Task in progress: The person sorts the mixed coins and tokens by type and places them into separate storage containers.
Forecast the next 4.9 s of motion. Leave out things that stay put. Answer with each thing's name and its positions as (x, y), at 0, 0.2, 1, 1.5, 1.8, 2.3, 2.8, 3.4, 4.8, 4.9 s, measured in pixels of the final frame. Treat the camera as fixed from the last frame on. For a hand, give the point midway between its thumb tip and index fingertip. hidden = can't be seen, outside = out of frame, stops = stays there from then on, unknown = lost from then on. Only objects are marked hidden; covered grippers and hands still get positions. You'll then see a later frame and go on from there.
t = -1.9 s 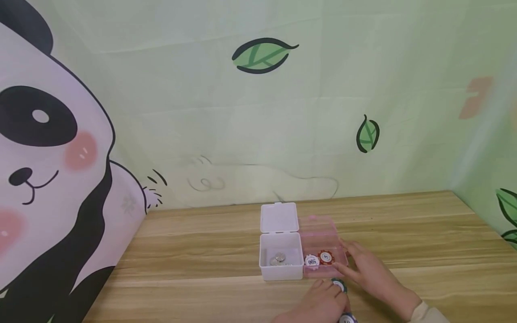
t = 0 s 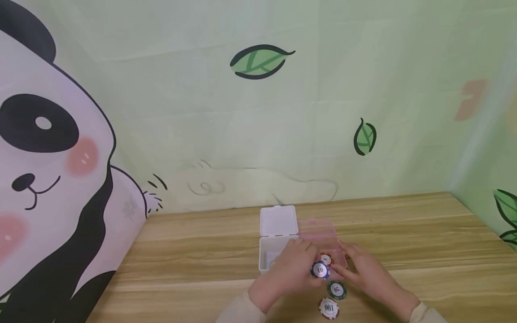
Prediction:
blue poker chip marked 10: (320, 269) (317, 264) (318, 255) stops
left hand: (312, 261) (310, 257) (310, 248) (311, 247) (312, 246) (311, 244) (311, 246) (310, 252) (319, 281) (320, 283)

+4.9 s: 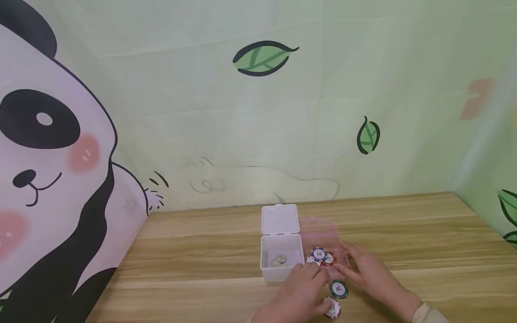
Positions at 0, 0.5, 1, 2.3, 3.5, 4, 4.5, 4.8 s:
white poker chip marked 100: (333, 309) (331, 308) (332, 308) (330, 308) (332, 306) (331, 303) (328, 291) (323, 278)
left hand: (322, 282) (325, 291) (324, 294) (322, 298) (325, 294) (324, 291) (320, 280) (315, 268)

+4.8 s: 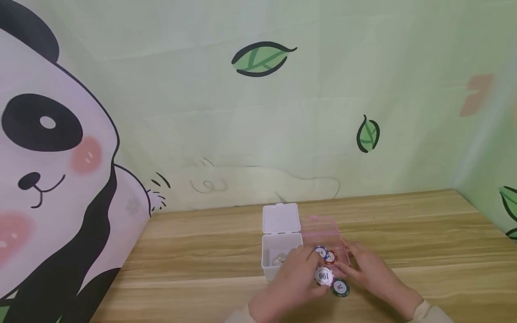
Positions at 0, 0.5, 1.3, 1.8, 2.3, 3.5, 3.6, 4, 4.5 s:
white poker chip marked 100: (324, 276) (320, 259) (318, 252) (318, 251) (316, 255) stops
left hand: (316, 266) (312, 251) (310, 245) (309, 244) (311, 242) (311, 248) (312, 250) (314, 257) (319, 269)

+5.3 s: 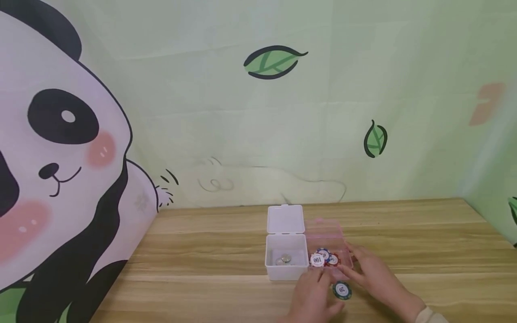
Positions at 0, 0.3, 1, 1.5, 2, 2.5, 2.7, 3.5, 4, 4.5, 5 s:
green poker chip marked 20: (342, 291) (342, 291) (342, 289) (342, 291) (343, 292) (344, 294) (345, 295) (344, 297) (336, 289) (325, 271) (322, 257)
left hand: (329, 282) (329, 282) (330, 279) (332, 284) (333, 284) (334, 285) (334, 285) (334, 288) (326, 278) (316, 262) (312, 251)

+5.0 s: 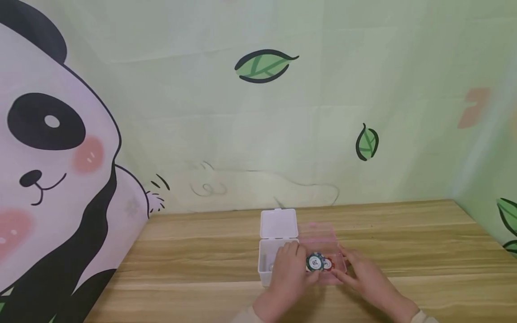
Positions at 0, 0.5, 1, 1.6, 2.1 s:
left hand: (306, 256) (308, 251) (310, 248) stops

